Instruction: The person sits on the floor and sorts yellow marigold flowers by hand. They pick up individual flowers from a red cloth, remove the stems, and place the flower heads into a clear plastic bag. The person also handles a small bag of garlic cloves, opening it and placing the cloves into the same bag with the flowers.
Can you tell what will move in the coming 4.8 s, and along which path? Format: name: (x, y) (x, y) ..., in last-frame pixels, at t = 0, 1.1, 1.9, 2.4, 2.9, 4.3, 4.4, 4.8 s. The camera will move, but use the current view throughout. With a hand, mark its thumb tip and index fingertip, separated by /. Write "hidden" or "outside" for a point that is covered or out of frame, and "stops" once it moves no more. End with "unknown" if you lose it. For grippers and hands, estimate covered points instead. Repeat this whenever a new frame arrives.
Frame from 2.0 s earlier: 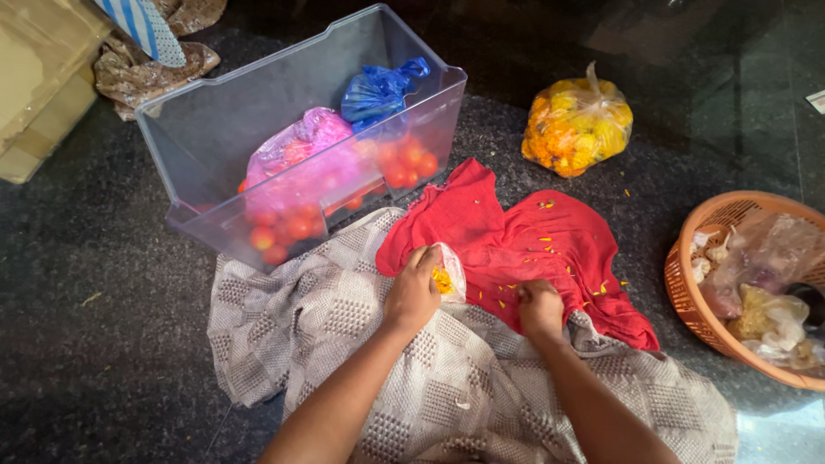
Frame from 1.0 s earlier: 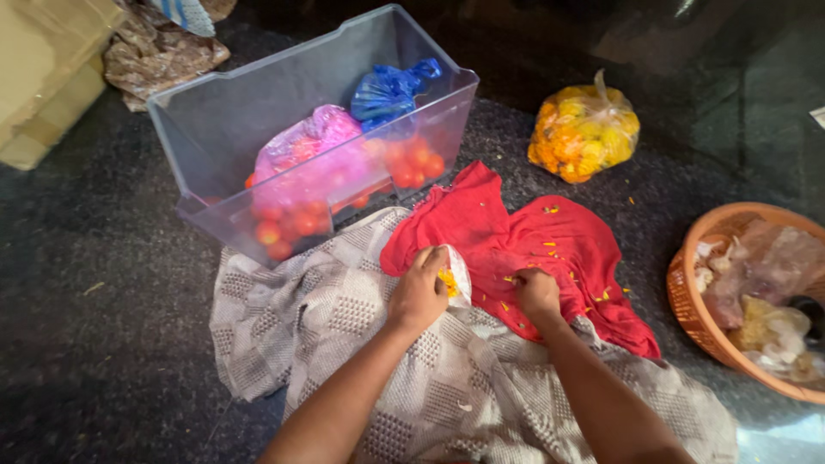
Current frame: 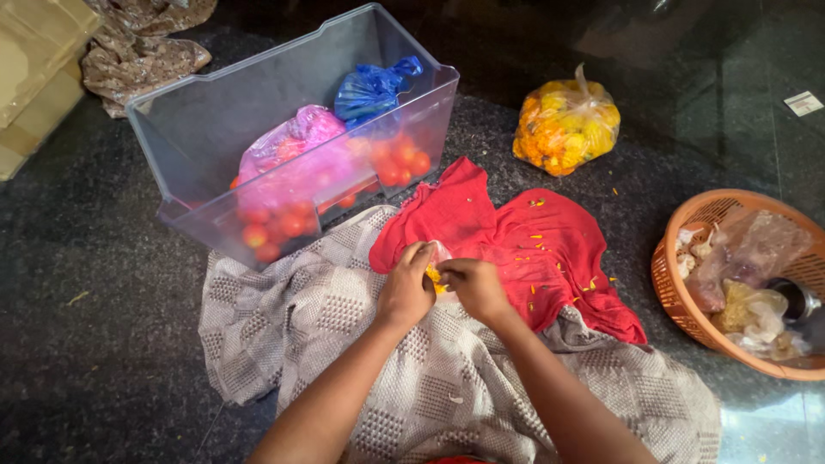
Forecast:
right hand: (450, 276)/(443, 266) (503, 289)/(504, 287) (494, 295)/(498, 296) (502, 293)/(503, 292) (489, 272)/(492, 267) (505, 314)/(513, 313) (503, 315)/(510, 315) (522, 314)/(525, 310)

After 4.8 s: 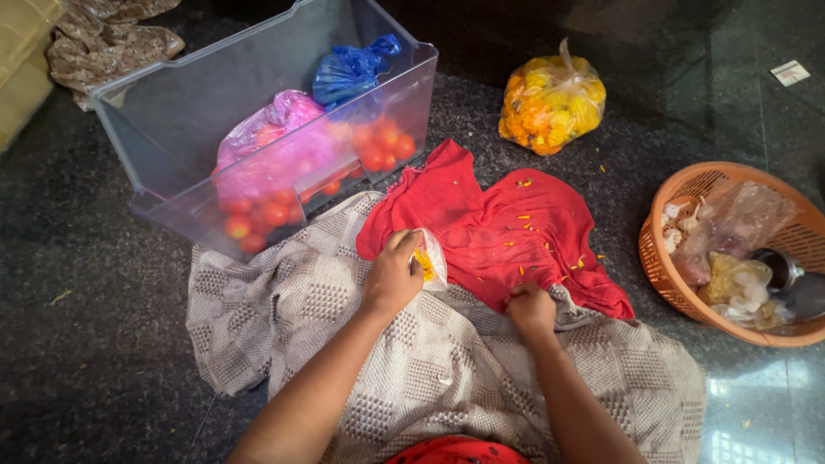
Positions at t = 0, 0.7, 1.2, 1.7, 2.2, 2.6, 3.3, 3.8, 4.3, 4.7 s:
right hand: (511, 296)/(515, 292) (523, 288)/(524, 289) (481, 262)/(477, 258) (481, 246)/(477, 243) (517, 289)/(521, 290) (507, 303)/(517, 300) (481, 277)/(482, 275) (492, 292)/(492, 292) (498, 267)/(497, 262) (490, 245)/(490, 241)

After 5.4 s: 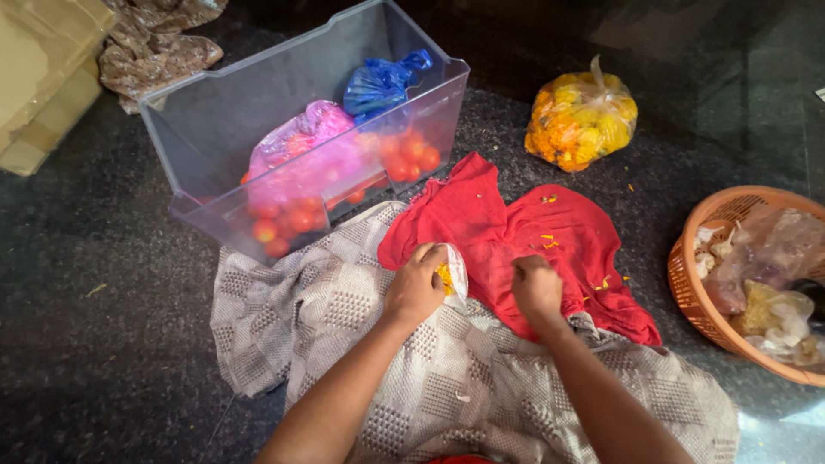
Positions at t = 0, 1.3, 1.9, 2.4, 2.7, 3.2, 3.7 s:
right hand: (517, 267)/(516, 263) (548, 268)/(548, 269) (539, 268)/(541, 267) (530, 263)/(532, 262) (522, 264)/(526, 263) (545, 267)/(542, 263) (503, 268)/(507, 269)

